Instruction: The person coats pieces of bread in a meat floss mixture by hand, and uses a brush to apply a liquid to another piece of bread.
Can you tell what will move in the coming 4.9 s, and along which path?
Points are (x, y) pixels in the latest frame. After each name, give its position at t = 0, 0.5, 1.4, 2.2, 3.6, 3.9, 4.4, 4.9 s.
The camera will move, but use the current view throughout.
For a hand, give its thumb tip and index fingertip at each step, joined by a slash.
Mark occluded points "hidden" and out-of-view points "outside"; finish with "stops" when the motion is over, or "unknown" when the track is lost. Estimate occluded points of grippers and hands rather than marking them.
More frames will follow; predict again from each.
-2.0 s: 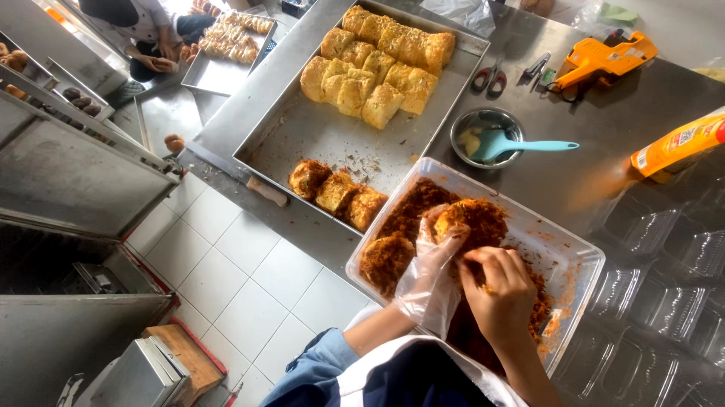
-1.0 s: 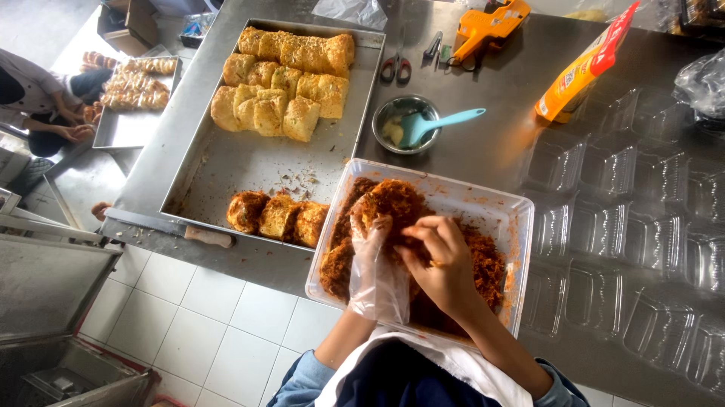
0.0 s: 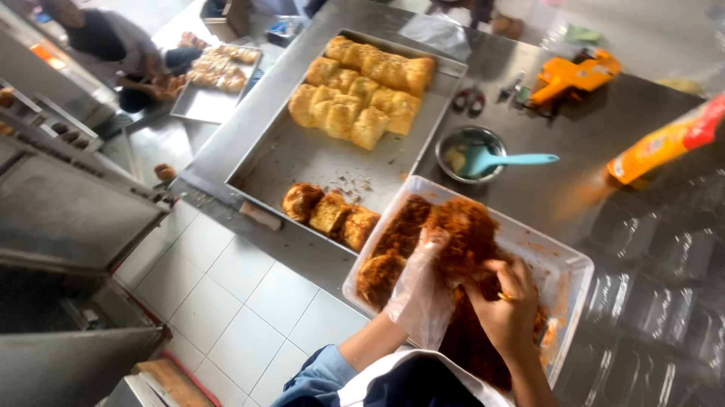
floss-coated bread roll: (462, 234) (463, 237) (462, 237) (462, 240) (474, 227) (366, 171) (281, 173) (284, 188)
left hand: (444, 236)/(451, 219) (446, 244)/(436, 215) (450, 241)/(442, 208) (439, 237)/(446, 215) (461, 226)/(466, 210) (359, 177)/(365, 149) (284, 173)/(284, 158) (382, 253)/(389, 209)
right hand: (465, 279)/(483, 268) (469, 279)/(494, 247) (450, 290)/(465, 264) (471, 261)/(474, 254) (466, 276)/(466, 261) (518, 271)/(520, 257) (531, 267)/(535, 254) (476, 322)/(475, 283)

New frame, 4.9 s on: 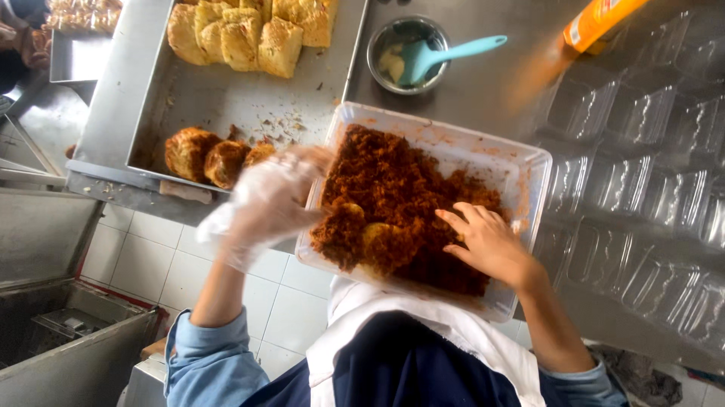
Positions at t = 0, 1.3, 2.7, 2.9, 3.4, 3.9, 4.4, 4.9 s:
floss-coated bread roll: (386, 245) (444, 235) (439, 222) stops
left hand: (326, 211)/(321, 156) (447, 238)/(457, 212) (417, 225)/(426, 207) (419, 225)/(427, 205) (416, 217)/(416, 207) (422, 210)/(432, 194) (445, 215)/(450, 195) (442, 214)/(446, 188)
right hand: (446, 250)/(439, 209) (480, 223)/(484, 190) (440, 248)/(441, 236) (478, 202)/(465, 179) (493, 200)/(474, 184) (462, 211)/(453, 192) (442, 221)/(444, 194) (443, 210)/(445, 198)

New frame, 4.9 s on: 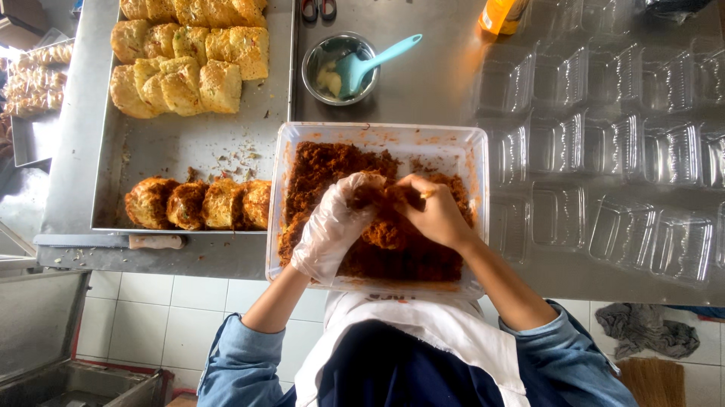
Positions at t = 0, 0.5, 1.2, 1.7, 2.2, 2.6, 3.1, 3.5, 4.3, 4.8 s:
floss-coated bread roll: (385, 215) (390, 217) (391, 218) (390, 219) (388, 218) (383, 222) (393, 218) (399, 220) (393, 216) (393, 216)
left hand: (383, 208)/(382, 183) (368, 212)/(373, 197) (384, 245)/(381, 223) (369, 235)/(368, 216) (373, 233)/(370, 218) (362, 228)/(358, 220) (378, 225)/(376, 203) (372, 229)/(383, 199) (366, 222)/(369, 195) (370, 211)/(374, 188)
right hand: (391, 207)/(390, 195) (401, 216)/(399, 197) (407, 211)/(404, 197) (398, 209)/(401, 197) (400, 221)/(400, 206) (391, 233)/(387, 225) (407, 223)/(412, 215) (403, 212)/(398, 192) (403, 224)/(403, 211) (407, 216)/(383, 206)

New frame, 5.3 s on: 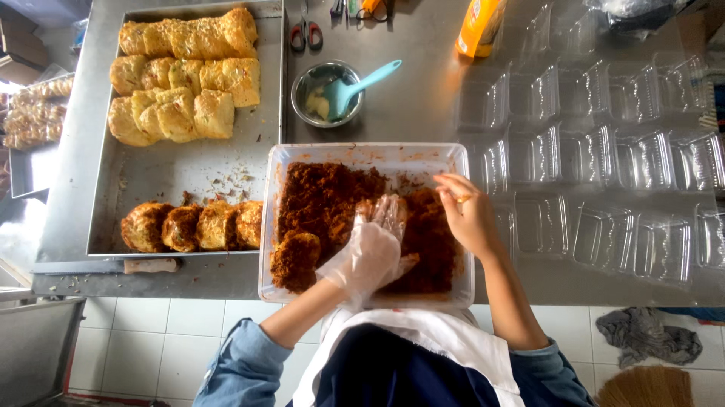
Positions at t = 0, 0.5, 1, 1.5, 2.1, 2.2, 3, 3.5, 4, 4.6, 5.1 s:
floss-coated bread roll: (383, 226) (382, 228) (374, 203) (365, 208) (334, 210) (339, 209) (365, 209) (361, 223) (363, 212) (358, 219) (358, 222)
left hand: (416, 259)/(401, 208) (388, 240)/(406, 208) (355, 208)/(362, 204) (354, 218)/(350, 183) (320, 218)/(319, 216) (324, 218)/(325, 211) (367, 221)/(356, 189) (360, 231)/(368, 216) (334, 218)/(354, 209) (356, 228)/(370, 221) (358, 240)/(364, 211)
right hand: (440, 190)/(434, 178) (438, 196)/(434, 182) (396, 247)/(425, 178) (384, 231)/(399, 155) (396, 223)/(379, 207) (398, 225)/(394, 209) (385, 208)/(378, 182) (386, 238)/(368, 217) (366, 239)/(358, 222) (365, 227)/(360, 220) (381, 204)/(389, 198)

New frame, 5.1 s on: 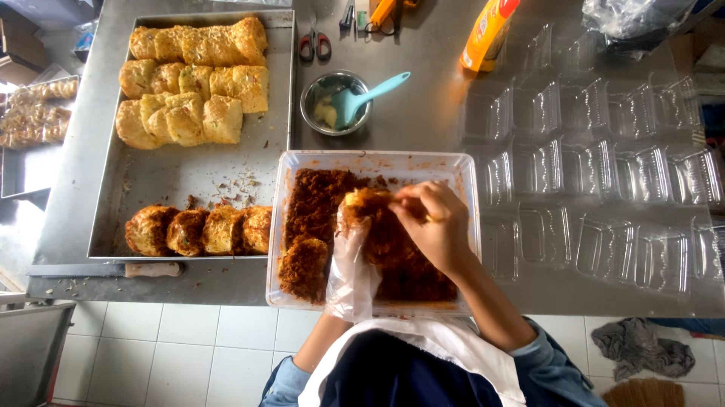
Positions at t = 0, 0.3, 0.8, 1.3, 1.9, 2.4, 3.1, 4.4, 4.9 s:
floss-coated bread roll: (368, 219) (346, 212) (340, 207) (356, 206) (363, 213) (367, 211) (355, 204) stops
left hand: (366, 238)/(375, 208) (347, 237)/(347, 209) (345, 241)/(344, 216) (364, 221)/(369, 206) (364, 219)/(362, 199) (374, 226)/(365, 199) (353, 217)/(361, 213) (350, 236)/(339, 207) (351, 229)/(345, 207)
right hand: (391, 202)/(400, 196) (402, 185)/(404, 176) (414, 219)/(423, 215) (387, 208)/(388, 194) (391, 205)/(384, 189) (384, 196)/(392, 187) (371, 248)/(373, 240) (371, 230)/(370, 215) (373, 222)/(374, 189)

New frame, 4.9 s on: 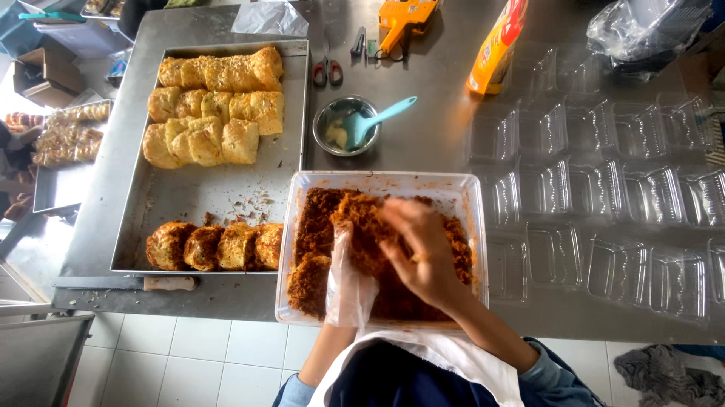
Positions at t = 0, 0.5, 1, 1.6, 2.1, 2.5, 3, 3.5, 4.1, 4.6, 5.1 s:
floss-coated bread roll: (365, 227) (402, 216) (375, 231) (344, 229) (337, 232) (345, 227) (367, 226) (364, 224) (366, 235) (369, 247) (335, 249)
left hand: (358, 251)/(353, 229) (375, 234)/(366, 210) (359, 233)/(358, 228) (329, 232)/(331, 217) (320, 237)/(321, 226) (330, 233)/(334, 224) (374, 242)/(377, 228) (356, 238)/(372, 236) (364, 256)/(364, 234) (365, 248)/(347, 219) (328, 251)/(310, 226)
right hand: (378, 245)/(378, 214) (399, 249)/(434, 189) (399, 245)/(403, 226) (408, 230)/(406, 204) (403, 243)/(391, 227) (417, 242)/(417, 236) (387, 248)/(385, 228) (376, 251)/(371, 246) (389, 254)/(387, 246) (389, 220)/(391, 218) (389, 242)/(371, 217)

